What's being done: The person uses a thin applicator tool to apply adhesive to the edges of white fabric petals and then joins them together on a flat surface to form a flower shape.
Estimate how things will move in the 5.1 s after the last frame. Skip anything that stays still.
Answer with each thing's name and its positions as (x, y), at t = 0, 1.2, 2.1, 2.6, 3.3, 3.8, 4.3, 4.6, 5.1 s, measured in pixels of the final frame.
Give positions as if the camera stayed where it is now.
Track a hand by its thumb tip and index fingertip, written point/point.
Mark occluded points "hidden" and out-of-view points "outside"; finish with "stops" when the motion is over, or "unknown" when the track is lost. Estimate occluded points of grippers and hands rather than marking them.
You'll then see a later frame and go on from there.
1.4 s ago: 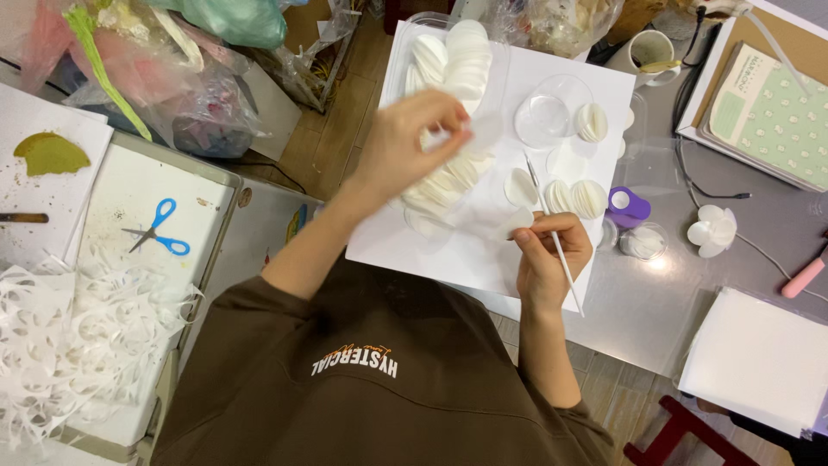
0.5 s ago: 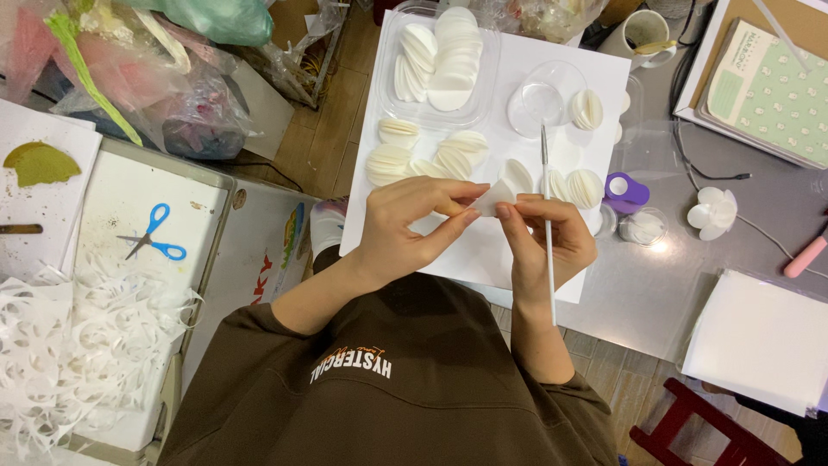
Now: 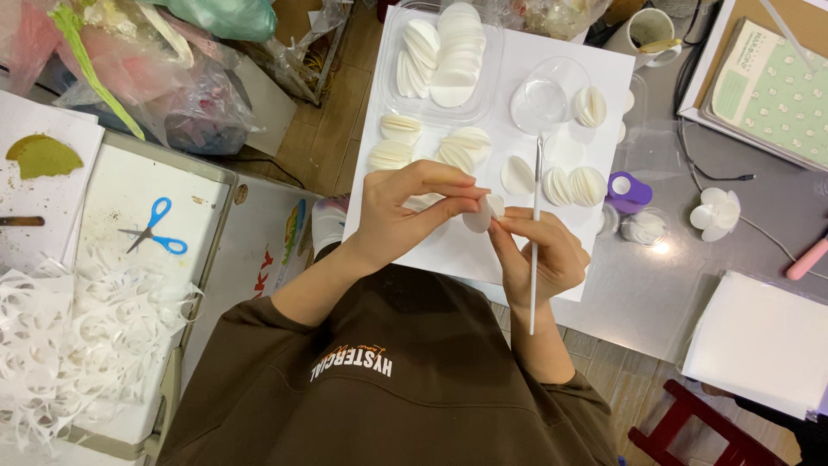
thin white applicator brush: (536, 233) (549, 261) (523, 90) (494, 69) (534, 221) (577, 248) (557, 229) (536, 234) (553, 237)
folded white layered petal piece: (483, 214) (504, 259) (496, 248) stops
round white petal: hidden hidden hidden hidden (476, 213) (527, 230) (509, 204) (480, 219) (502, 247)
round white petal: hidden hidden hidden hidden hidden hidden (471, 173) (476, 211) hidden
left hand: (472, 202)/(464, 177) (415, 192)/(424, 182) (423, 231)/(422, 229) (389, 216)/(382, 210) (470, 207)/(482, 179) (461, 107)/(451, 82) (477, 151)/(478, 144) (479, 207)/(487, 170) (475, 231)/(485, 219)
right hand: (489, 215)/(508, 217) (526, 242)/(530, 236) (488, 110)/(495, 99) (469, 96)/(484, 92) (487, 231)/(491, 205) (542, 232)/(551, 216) (522, 210)/(530, 192) (495, 228)/(505, 205) (530, 247)/(522, 241)

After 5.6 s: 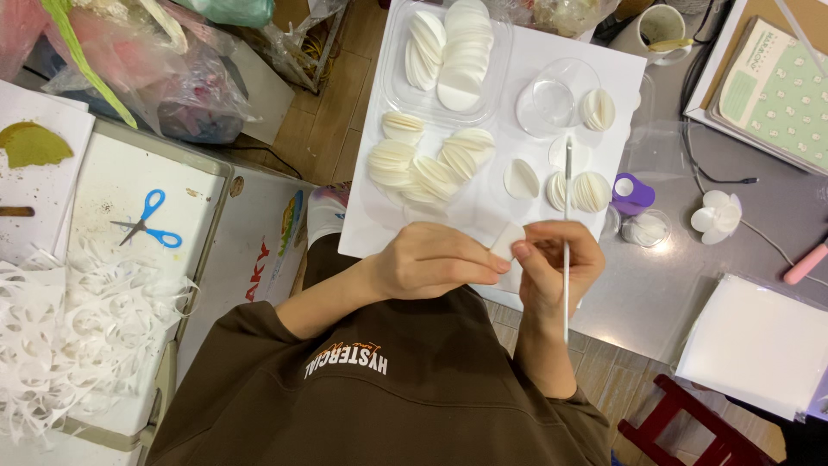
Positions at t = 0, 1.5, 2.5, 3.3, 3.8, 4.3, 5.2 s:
thin white applicator brush: (567, 241) (645, 151) (598, 279) (575, 284) (517, 293) (574, 303) (556, 276)
folded white layered petal piece: (498, 249) (498, 249) (498, 249) (498, 249) (491, 271) (494, 269) (481, 255)
round white petal: (506, 243) (442, 225) (464, 236) (450, 219) (431, 203) (473, 247) (483, 245)
left hand: (482, 273)/(488, 275) (412, 232)/(443, 213) (427, 229)/(470, 218) (423, 217)/(455, 205) (401, 204)/(432, 184) (450, 254)/(468, 227) (466, 260)/(476, 235)
right hand: (518, 245)/(538, 223) (665, 146)/(637, 113) (575, 298)/(534, 262) (542, 290)/(529, 255) (496, 286)/(488, 272) (498, 279)/(508, 284) (487, 257)/(496, 263)

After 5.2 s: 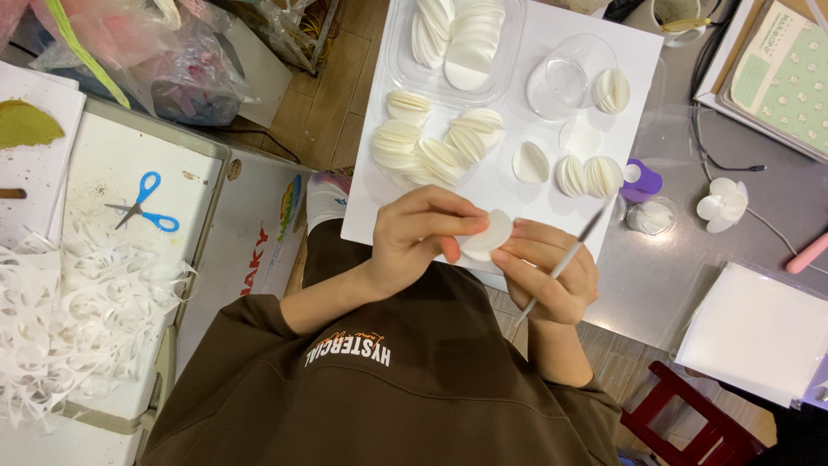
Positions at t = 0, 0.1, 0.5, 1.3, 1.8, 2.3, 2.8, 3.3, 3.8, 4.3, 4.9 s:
thin white applicator brush: (563, 264) (577, 260) (538, 246) (634, 172) (637, 67) (579, 249) (560, 285) (549, 235) (582, 240) (573, 234) (569, 236)
folded white layered petal piece: (485, 242) (489, 241) (470, 239) (477, 224) (443, 207) (460, 213) (454, 210) (494, 251) (536, 243) (527, 235) (521, 234)
left hand: (470, 247)/(481, 222) (471, 240)/(484, 225) (481, 249)/(484, 235) (465, 225)/(475, 204) (434, 199)/(440, 185) (448, 204)/(461, 188) (439, 199)/(453, 184) (484, 225)/(485, 213) (466, 67)/(465, 51) (448, 69)/(448, 67) (426, 187)/(414, 183)
right hand: (491, 244)/(501, 250) (496, 240)/(509, 248) (492, 241)/(489, 234) (632, 158)/(622, 127) (625, 64)/(614, 74) (564, 244)/(547, 220) (540, 278)/(519, 269) (496, 254)/(508, 239) (550, 240)/(559, 231) (540, 234)/(550, 225) (532, 233)/(544, 225)

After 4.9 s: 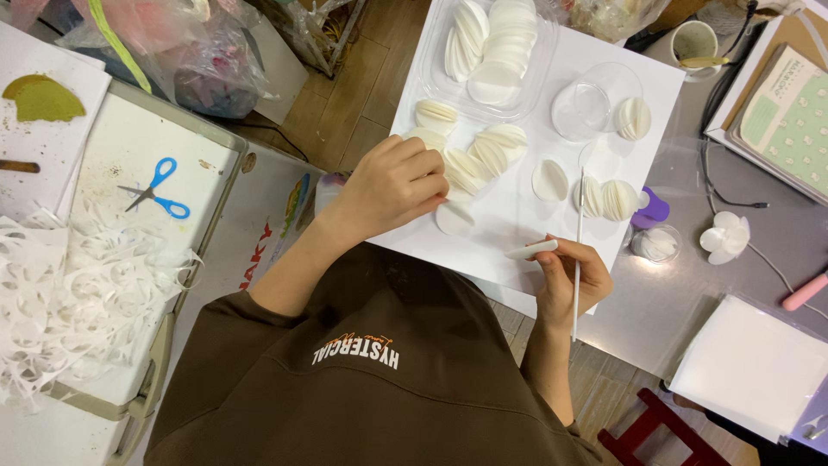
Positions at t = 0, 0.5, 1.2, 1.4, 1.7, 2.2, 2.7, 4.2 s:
thin white applicator brush: (578, 254) (561, 246) (553, 249) (567, 253) (569, 249) (562, 241) (561, 243) (577, 263)
folded white layered petal piece: (532, 249) (506, 249) (502, 232) (517, 238) (523, 235) (512, 217) (510, 216) (504, 271)
left hand: (444, 196)/(433, 190) (481, 207)/(502, 205) (500, 208)/(505, 193) (503, 205)/(496, 194) (502, 212)/(495, 204) (499, 221)/(487, 218) (499, 221)/(487, 221) (508, 282)/(523, 261)
right hand: (542, 249)/(553, 242) (511, 248)/(524, 241) (507, 233)/(520, 228) (530, 237)/(538, 233) (540, 236)/(544, 230) (515, 221)/(531, 219) (512, 220)/(530, 222) (503, 314)/(531, 283)

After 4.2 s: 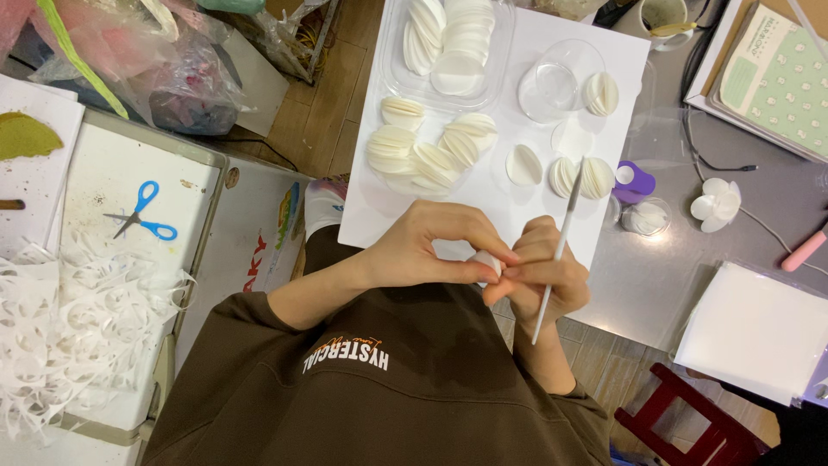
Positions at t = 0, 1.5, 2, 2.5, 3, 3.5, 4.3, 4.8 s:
thin white applicator brush: (559, 251) (553, 260) (549, 253) (544, 236) (547, 249) (632, 238) (670, 357) (484, 347)
folded white layered petal piece: (486, 265) (503, 236) (497, 237) (500, 243) (500, 251) (571, 230) (545, 258) (545, 258)
left hand: (491, 276)/(504, 254) (491, 271)/(511, 203) (475, 270)/(505, 210) (476, 263)/(499, 212) (481, 298)/(510, 223) (438, 321)/(463, 209) (441, 314)/(453, 294) (425, 285)/(439, 263)
right hand: (488, 308)/(516, 275) (523, 262)/(537, 241) (502, 255)/(529, 249) (526, 267)/(530, 246) (523, 275)/(534, 255) (568, 233)/(604, 239) (681, 376)/(676, 317) (496, 311)/(493, 300)

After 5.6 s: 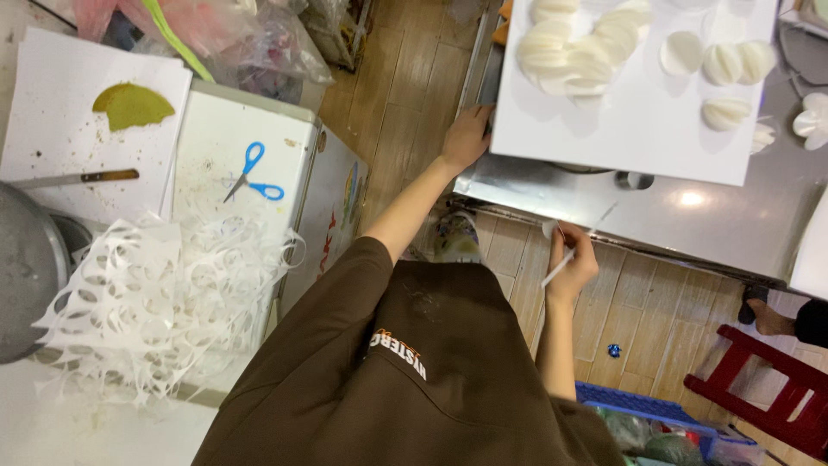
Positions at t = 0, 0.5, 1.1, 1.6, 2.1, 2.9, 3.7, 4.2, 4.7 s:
thin white applicator brush: (577, 247) (658, 183) (708, 103) (701, 107) (694, 106) (761, 87) outside outside outside
translucent folded white petal: (551, 230) (629, 153) (671, 93) (673, 99) (668, 89) (699, 72) stops
translucent folded white petal: hidden (459, 143) (621, 130) (649, 84) stops
translucent round white petal: hidden hidden hidden hidden hidden hidden hidden outside (645, 56)
left hand: (494, 129)/(494, 106) (455, 138)/(450, 135) (578, 143)/(573, 131) outside outside outside outside outside (630, 44)/(641, 27)
right hand: (557, 229)/(562, 226) (626, 155)/(642, 142) (656, 104)/(667, 93) (645, 122)/(664, 96) (639, 116)/(659, 93) (704, 102)/(713, 87) outside outside (776, 166)/(784, 169)

